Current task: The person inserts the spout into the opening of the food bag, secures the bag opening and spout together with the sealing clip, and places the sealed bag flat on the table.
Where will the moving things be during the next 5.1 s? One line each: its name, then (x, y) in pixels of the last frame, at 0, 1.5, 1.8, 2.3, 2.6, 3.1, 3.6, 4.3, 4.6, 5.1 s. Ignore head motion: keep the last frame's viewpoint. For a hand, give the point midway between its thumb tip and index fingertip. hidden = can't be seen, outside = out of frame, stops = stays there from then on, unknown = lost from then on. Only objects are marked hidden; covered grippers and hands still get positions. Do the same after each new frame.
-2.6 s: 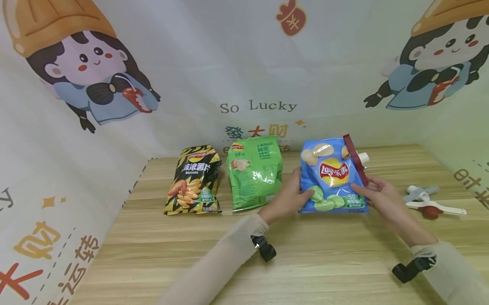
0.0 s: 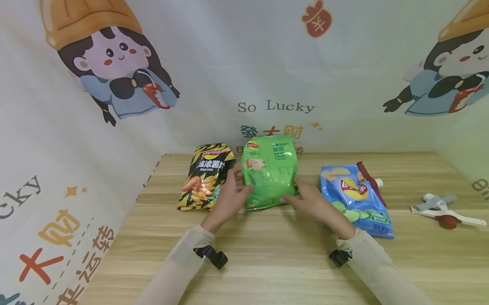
green Lay's chip bag: (269, 172) (277, 177) (278, 189) (278, 202) (270, 199) (279, 220) (278, 219) (282, 216) stops
dark red spout: (448, 222) (448, 222) (448, 222) (448, 222) (448, 222) hidden hidden (446, 220) (441, 221) (413, 221)
white sealing clip: (449, 214) (449, 214) (449, 214) (449, 214) (449, 214) (449, 214) (443, 210) (437, 212) (434, 213) (409, 212)
left hand: (242, 174) (254, 188) (257, 210) (259, 226) (256, 218) (249, 224) (244, 214) (245, 195) (239, 188) (252, 199)
right hand: (279, 182) (288, 182) (280, 190) (290, 203) (322, 202) (391, 188) (419, 202) (417, 216) (411, 217) (383, 215)

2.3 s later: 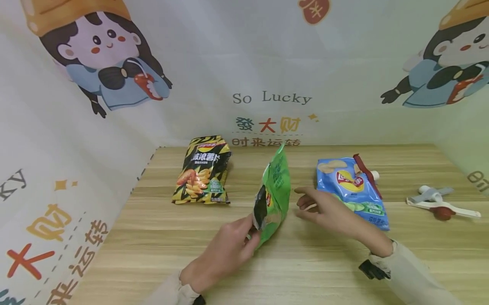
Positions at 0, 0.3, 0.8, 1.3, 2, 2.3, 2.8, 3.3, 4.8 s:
green Lay's chip bag: (274, 196) (265, 193) (274, 214) (273, 213) (277, 210) stops
dark red spout: (442, 213) (442, 213) hidden hidden (441, 212) (436, 214) (409, 214) (361, 211) (304, 203)
white sealing clip: (444, 205) (444, 205) (444, 205) (440, 203) (434, 205) (432, 206) (408, 207) (358, 205) (285, 194)
left hand: (254, 220) (251, 212) (245, 218) (240, 208) (240, 189) (235, 182) (247, 193) (264, 198) (265, 197)
right hand: (286, 197) (318, 196) (387, 181) (415, 195) (412, 209) (406, 210) (378, 208) (335, 206) (284, 201)

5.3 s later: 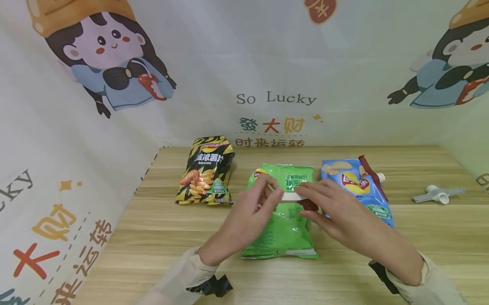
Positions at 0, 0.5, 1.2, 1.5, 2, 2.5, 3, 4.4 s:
dark red spout: (309, 204) (308, 197) (300, 197) (297, 204) (316, 184) (311, 185) (309, 189) (303, 210)
white sealing clip: (291, 197) (287, 196) (284, 199) (281, 201) (288, 250) (280, 273) (282, 279) (283, 278)
left hand: (274, 191) (277, 196) (274, 190) (269, 187) (265, 229) (259, 254) (256, 262) (250, 191)
right hand: (287, 199) (290, 194) (289, 198) (287, 201) (306, 183) (300, 185) (297, 188) (291, 198)

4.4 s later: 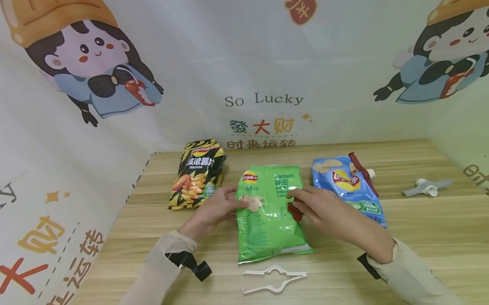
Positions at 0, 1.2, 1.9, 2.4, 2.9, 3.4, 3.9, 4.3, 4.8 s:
green Lay's chip bag: (270, 213) (272, 197) (271, 193) (270, 195) (272, 203) (272, 195) stops
dark red spout: (295, 210) (287, 197) (295, 189) (288, 188) (282, 194) (290, 191) (288, 192) (290, 191) (291, 187)
left hand: (242, 193) (274, 198) (267, 198) (266, 197) (268, 199) (264, 199) (269, 202) (272, 202) (265, 168)
right hand: (283, 198) (270, 189) (282, 181) (282, 185) (279, 189) (283, 188) (280, 190) (279, 190) (281, 186)

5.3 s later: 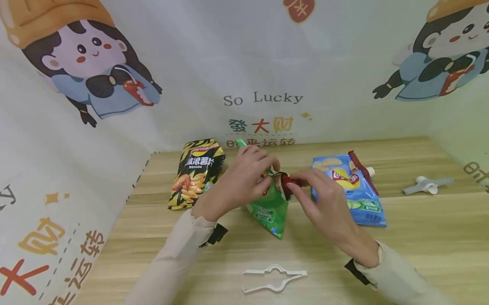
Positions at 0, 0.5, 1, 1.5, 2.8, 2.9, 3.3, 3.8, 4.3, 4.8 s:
green Lay's chip bag: (267, 199) (266, 204) (259, 214) (258, 216) (249, 212) (249, 212) (248, 213) (247, 213) (247, 213) (252, 210)
dark red spout: (290, 183) (294, 177) (286, 183) (284, 186) (275, 178) (276, 178) (275, 179) (274, 177) (273, 178) (276, 172)
white sealing clip: (275, 278) (275, 278) (275, 278) (275, 278) (273, 278) (272, 278) (278, 281) (297, 264) (305, 231) (291, 195)
left hand: (267, 173) (270, 169) (268, 181) (273, 188) (259, 181) (259, 182) (258, 182) (256, 181) (256, 181) (261, 176)
right hand: (281, 181) (287, 174) (281, 178) (279, 180) (270, 259) (270, 271) (276, 283) (296, 266) (303, 236) (287, 201)

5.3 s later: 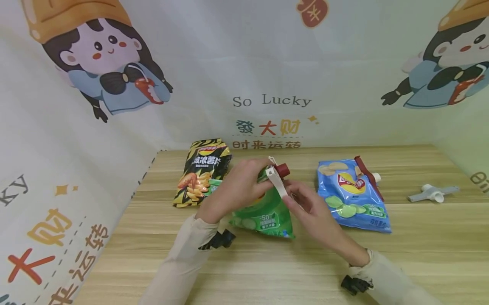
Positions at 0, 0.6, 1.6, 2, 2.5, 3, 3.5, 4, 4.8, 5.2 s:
green Lay's chip bag: (258, 208) (259, 207) (268, 213) (265, 209) (266, 209) (269, 209) (267, 212) (266, 211) (270, 218) (272, 218)
dark red spout: (282, 171) (287, 176) (298, 181) (297, 182) (298, 181) (297, 181) (300, 183) (297, 183) (302, 192) (303, 194)
white sealing clip: (278, 181) (279, 180) (288, 177) (286, 177) (287, 177) (288, 179) (290, 183) (286, 180) (290, 187) (290, 189)
left hand: (269, 176) (273, 178) (280, 167) (271, 172) (275, 171) (279, 160) (280, 169) (276, 169) (277, 179) (276, 180)
right hand: (275, 193) (280, 180) (285, 180) (284, 181) (283, 180) (284, 180) (287, 178) (284, 180) (282, 195) (281, 196)

